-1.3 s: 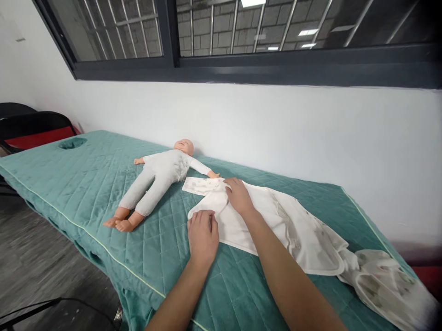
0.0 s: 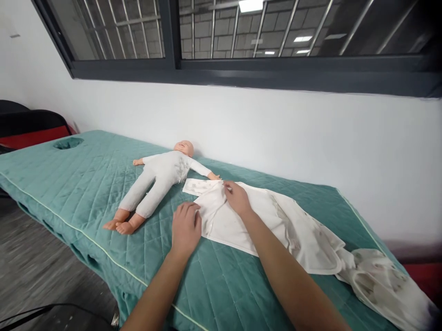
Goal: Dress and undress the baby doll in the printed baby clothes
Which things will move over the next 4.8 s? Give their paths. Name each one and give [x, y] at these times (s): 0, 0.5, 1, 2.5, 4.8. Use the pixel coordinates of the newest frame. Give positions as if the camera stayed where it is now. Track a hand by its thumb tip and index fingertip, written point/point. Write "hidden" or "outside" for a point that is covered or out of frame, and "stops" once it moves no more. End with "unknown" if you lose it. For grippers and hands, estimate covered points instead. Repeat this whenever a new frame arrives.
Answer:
baby doll with white cloth body: [164, 170] [164, 170] [164, 170] [164, 170] [252, 209]
white printed baby shirt: [266, 219] [257, 223] [262, 228] [274, 232] [292, 246]
left hand: [196, 213]/[201, 207] [214, 224]/[216, 210] [209, 221]/[211, 212] [262, 260]/[271, 254] [243, 209]/[241, 198]
right hand: [226, 188]/[222, 184] [307, 209]/[305, 206] [318, 230]/[325, 240] [311, 242]/[307, 246] [265, 176]/[280, 169]

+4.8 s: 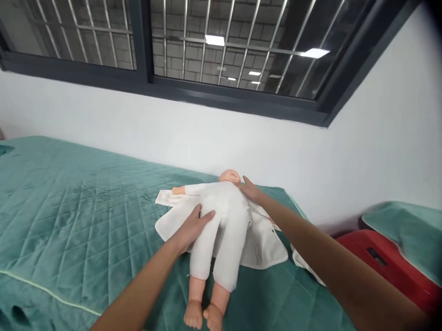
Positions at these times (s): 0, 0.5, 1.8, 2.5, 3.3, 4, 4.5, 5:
baby doll with white cloth body: [223, 211] [227, 215] [242, 219] [242, 219] [231, 214] stops
white printed baby shirt: [254, 237] [195, 231] [204, 227] [202, 227] [204, 221] [218, 202] [215, 213] [217, 222]
left hand: [215, 211]/[214, 203] [202, 204]/[200, 202] [193, 198]/[194, 200] [187, 199]/[183, 198] [220, 182]/[220, 187] [238, 231]/[244, 219] [201, 241]/[208, 238] [222, 195]/[220, 192]
right hand: [233, 181]/[244, 175] [225, 179]/[225, 171] [202, 201]/[203, 198] [263, 204]/[263, 203] [251, 205]/[249, 196] [244, 210]/[240, 197] stops

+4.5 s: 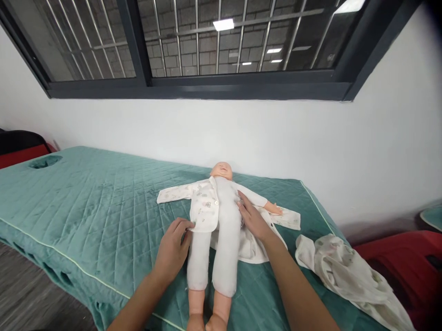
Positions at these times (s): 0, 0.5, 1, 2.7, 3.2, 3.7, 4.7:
baby doll with white cloth body: [222, 208] [222, 208] [222, 216] [214, 202] [214, 209] [213, 215] [213, 215]
white printed baby shirt: [206, 206] [208, 215] [206, 196] hidden [249, 212] [221, 201] [213, 203]
left hand: [189, 232]/[196, 229] [212, 188]/[213, 185] [248, 187]/[247, 181] [259, 207]/[255, 207] [254, 202]/[253, 195] unknown

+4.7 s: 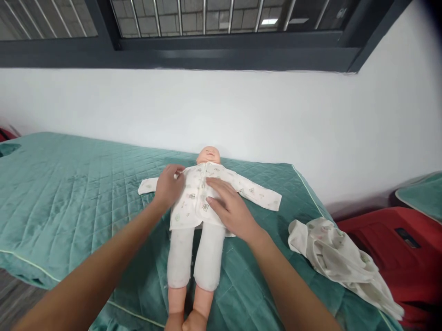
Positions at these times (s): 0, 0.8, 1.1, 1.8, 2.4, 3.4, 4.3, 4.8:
white printed baby shirt: [202, 193] [202, 194] [201, 197] [205, 195] [217, 183] [214, 183] [238, 192] [238, 192]
left hand: [181, 175]/[185, 171] [175, 231]/[177, 224] [165, 228]/[165, 230] [176, 183]/[185, 183] [182, 164]/[190, 166] [177, 173]/[177, 164] unknown
right hand: [210, 199]/[203, 186] [230, 235]/[227, 222] [238, 234]/[234, 233] [240, 188]/[234, 186] [250, 176]/[249, 176] [252, 188]/[265, 174] [265, 222]/[266, 222] [233, 225]/[230, 221]

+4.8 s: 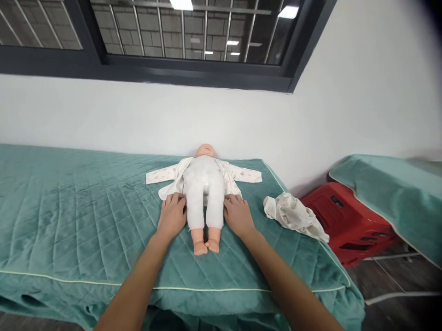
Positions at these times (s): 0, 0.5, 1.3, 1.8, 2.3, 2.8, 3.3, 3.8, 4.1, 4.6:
white printed baby pants: [294, 214] [294, 214] [250, 177] [224, 175] [174, 212] [206, 255] [198, 232] [210, 238] [204, 235] [208, 246]
left hand: [187, 206]/[188, 205] [185, 201]/[185, 202] [228, 204]/[227, 173] [180, 170]/[189, 156] unknown
right hand: [226, 206]/[223, 204] [250, 211]/[247, 200] [290, 176]/[271, 150] [298, 191]/[259, 152] unknown

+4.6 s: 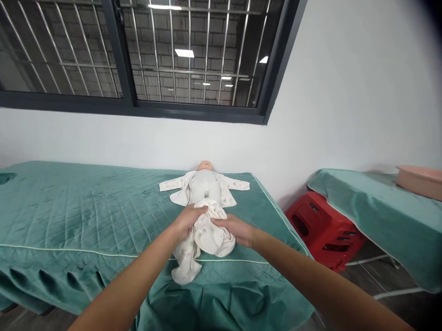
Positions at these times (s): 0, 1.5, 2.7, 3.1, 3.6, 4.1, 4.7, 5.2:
white printed baby pants: [209, 232] [209, 214] [206, 203] [206, 203] [204, 207] [213, 218] [208, 229] [204, 229]
left hand: [210, 206]/[212, 207] [220, 186]/[218, 190] [204, 190]/[202, 189] [203, 188]/[205, 191] [200, 189]/[203, 193] [201, 208]/[204, 207] [194, 230]/[193, 233] [187, 223]/[186, 226]
right hand: [213, 217]/[209, 218] [225, 194]/[223, 192] [206, 190]/[203, 187] [207, 185]/[203, 184] [204, 196]/[200, 195] [203, 207]/[204, 206] [204, 215]/[204, 215] [202, 214]/[204, 213]

